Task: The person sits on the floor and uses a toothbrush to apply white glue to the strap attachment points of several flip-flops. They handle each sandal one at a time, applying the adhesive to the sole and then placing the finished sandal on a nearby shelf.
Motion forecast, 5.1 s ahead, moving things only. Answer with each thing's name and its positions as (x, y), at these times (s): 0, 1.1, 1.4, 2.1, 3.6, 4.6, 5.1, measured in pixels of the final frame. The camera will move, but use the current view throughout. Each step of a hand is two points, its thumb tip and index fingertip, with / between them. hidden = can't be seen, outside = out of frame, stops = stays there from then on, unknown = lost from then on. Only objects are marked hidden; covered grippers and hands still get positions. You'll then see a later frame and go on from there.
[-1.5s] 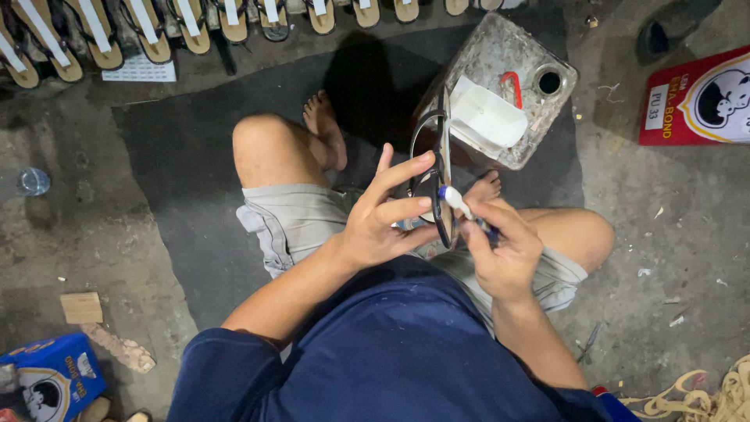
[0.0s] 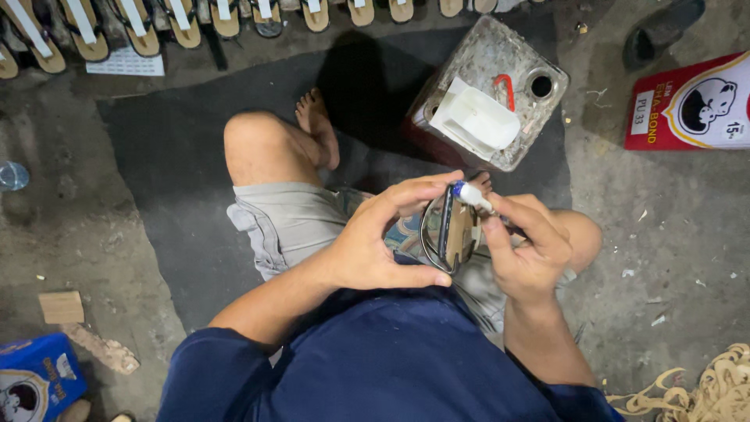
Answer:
black-strapped sandal with tan sole: (457, 232) (445, 249) (446, 255) (417, 231) (437, 230) (432, 221) (427, 218)
white toothbrush with blue bristles: (490, 207) (479, 242) (477, 232) (557, 199) (469, 214) (468, 219) (465, 237)
left hand: (442, 285)/(438, 193) (426, 284)/(429, 171) (424, 283)/(431, 175) (379, 175)/(402, 147) (414, 202)/(419, 144) (410, 194)/(406, 132) (396, 187)/(401, 130)
right hand: (487, 214)/(493, 197) (480, 243)/(484, 231) (485, 230)/(485, 219) (529, 201)/(529, 189) (476, 218)/(478, 208) (478, 222)/(479, 211) (472, 240)/(475, 232)

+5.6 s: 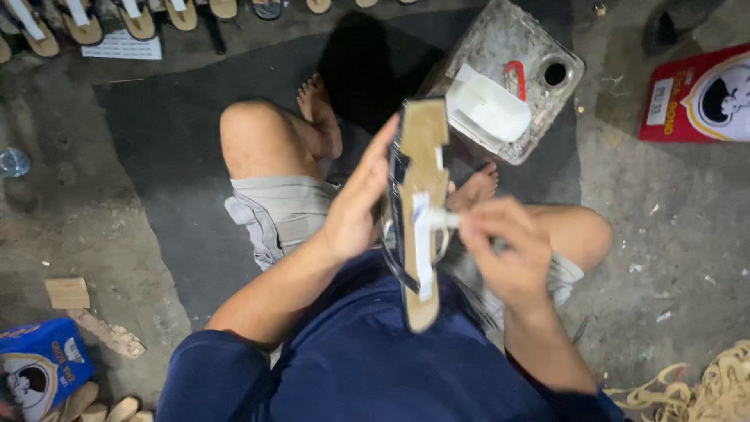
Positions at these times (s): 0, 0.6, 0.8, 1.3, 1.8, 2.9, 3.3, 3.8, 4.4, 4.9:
black-strapped sandal with tan sole: (422, 209) (452, 119) (447, 120) (392, 148) (416, 146) (465, 136) (457, 135) (441, 139) (439, 139) (449, 140)
white toothbrush with blue bristles: (459, 220) (516, 224) (503, 223) (532, 124) (535, 169) (474, 209) (473, 228) (464, 224) (476, 237) (476, 229)
left hand: (380, 158)/(408, 115) (378, 162)/(413, 130) (400, 177)/(451, 131) (360, 149)/(405, 166) (371, 162)/(416, 169) (420, 189)/(448, 145) (418, 189)/(438, 142) (405, 180)/(425, 132) (409, 191)/(426, 135) (415, 187)/(440, 137)
right hand: (469, 226)/(475, 221) (456, 237)/(458, 211) (449, 236)/(451, 211) (519, 120)/(516, 115) (547, 175)/(545, 165) (482, 213)/(486, 207) (483, 227)/(487, 220) (466, 228)/(471, 222) (485, 239)/(488, 232) (485, 232)/(490, 227)

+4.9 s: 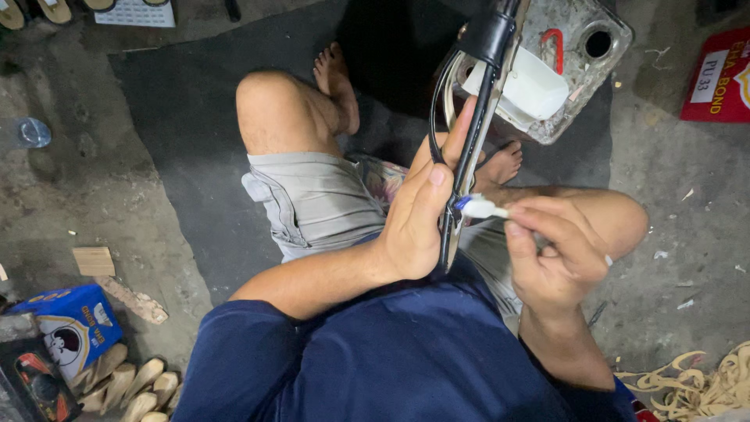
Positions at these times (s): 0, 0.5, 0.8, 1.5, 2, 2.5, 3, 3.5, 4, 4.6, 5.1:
black-strapped sandal with tan sole: (483, 111) (465, 112) (469, 117) (495, 133) (495, 139) (430, 145) (464, 141) (469, 144) (476, 157) (494, 191) (479, 210)
white toothbrush with blue bristles: (503, 212) (481, 228) (488, 225) (545, 235) (604, 146) (576, 90) (501, 210) (489, 228) (497, 217) (557, 143) (553, 163)
left hand: (439, 165)/(471, 108) (424, 152)/(454, 100) (424, 152)/(455, 98) (463, 167)/(459, 130) (485, 167)/(472, 132) (433, 163)/(424, 135) (442, 181)/(435, 176) (457, 177)/(447, 180) (464, 185)/(455, 166) (465, 213)/(498, 156) (463, 212)/(506, 144)
right hand: (512, 216)/(518, 211) (489, 232)/(495, 225) (494, 232)/(500, 225) (518, 181)/(548, 181) (566, 157)/(583, 143) (557, 86)/(554, 79) (507, 216)/(507, 201) (492, 231)/(497, 223) (501, 220)/(506, 212) (557, 167)/(572, 152) (555, 173)/(567, 164)

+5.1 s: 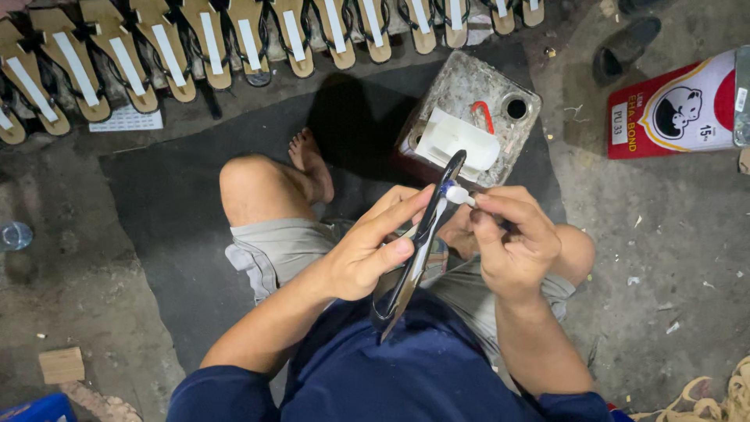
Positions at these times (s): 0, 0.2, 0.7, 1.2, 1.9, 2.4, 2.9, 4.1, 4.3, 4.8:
black-strapped sandal with tan sole: (422, 244) (413, 248) (390, 265) (391, 244) (391, 236) (416, 251) (417, 252) (421, 248) (419, 241) (383, 228)
white toothbrush with blue bristles: (473, 202) (471, 205) (468, 215) (549, 173) (498, 190) (457, 210) (457, 223) (461, 221) (455, 234) (488, 160)
left hand: (409, 247)/(433, 191) (403, 244)/(430, 184) (393, 237)/(426, 180) (387, 200)/(402, 202) (376, 196)/(388, 207) (406, 221)/(413, 229) (399, 218)/(412, 227) (404, 223)/(420, 226) (403, 213)/(414, 225) (364, 202)/(393, 203)
right hand: (478, 210)/(483, 201) (478, 211)/(482, 202) (477, 219)/(479, 210) (531, 203)/(550, 165) (507, 192)/(505, 185) (463, 219)/(465, 211) (463, 227)/(467, 219) (468, 227)/(471, 219) (463, 236)/(466, 227) (494, 164)/(493, 157)

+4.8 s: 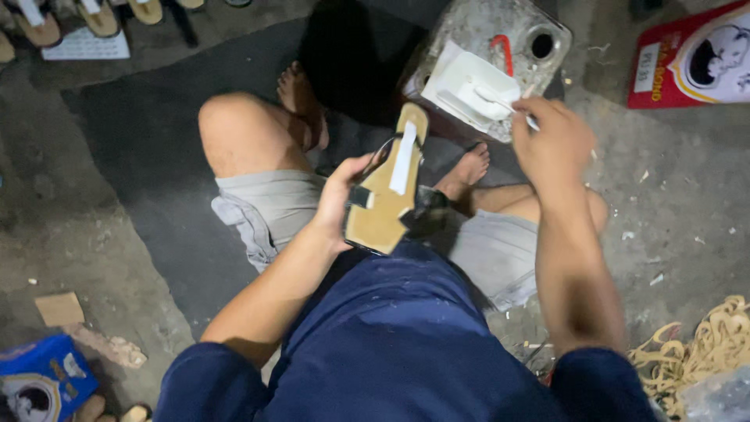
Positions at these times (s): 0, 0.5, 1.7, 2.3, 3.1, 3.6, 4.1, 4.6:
black-strapped sandal with tan sole: (389, 185) (374, 158) (435, 152) (436, 153) (423, 220) (425, 197) (423, 164) (417, 207)
white toothbrush with blue bristles: (513, 109) (539, 117) (457, 218) (458, 232) (512, 301) (497, 251) (446, 216) (571, 248)
left hand: (369, 156)/(402, 157) (358, 151)/(369, 129) (419, 187)/(420, 146) (419, 183)/(426, 141) (402, 152)/(458, 181) (393, 154)/(442, 160) (375, 156)/(412, 133) (398, 149)/(454, 167)
right hand: (520, 114)/(520, 106) (533, 120)/(537, 115) (459, 222)/(468, 214) (463, 232)/(468, 224) (493, 255)/(526, 251) (492, 250)/(492, 204) (457, 220)/(462, 212) (502, 245)/(553, 230)

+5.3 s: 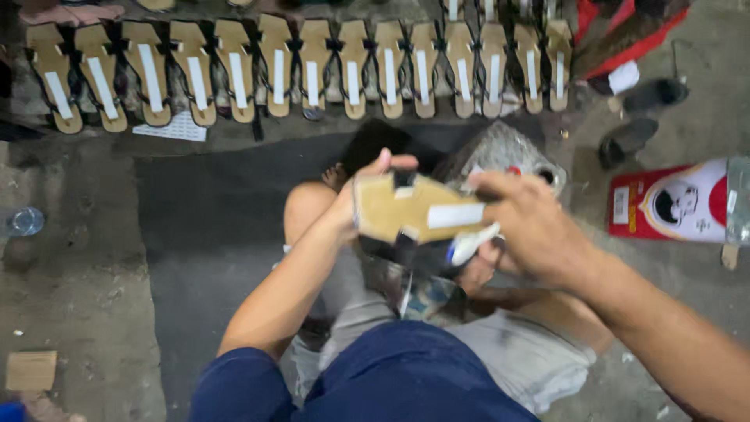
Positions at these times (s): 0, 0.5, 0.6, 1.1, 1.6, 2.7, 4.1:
black-strapped sandal with tan sole: (428, 213) outside outside outside outside hidden outside
white toothbrush with blue bristles: (475, 243) outside outside outside outside (431, 225) (465, 204)
left hand: (384, 152)/(414, 163) (409, 146)/(397, 141) (407, 145)/(395, 140) (406, 141)/(394, 135) (406, 146)/(394, 139) (372, 173)/(368, 170) (446, 227)/(435, 219)
right hand: (484, 238)/(478, 209) outside outside outside outside (425, 239)/(434, 235) (465, 218)/(469, 220)

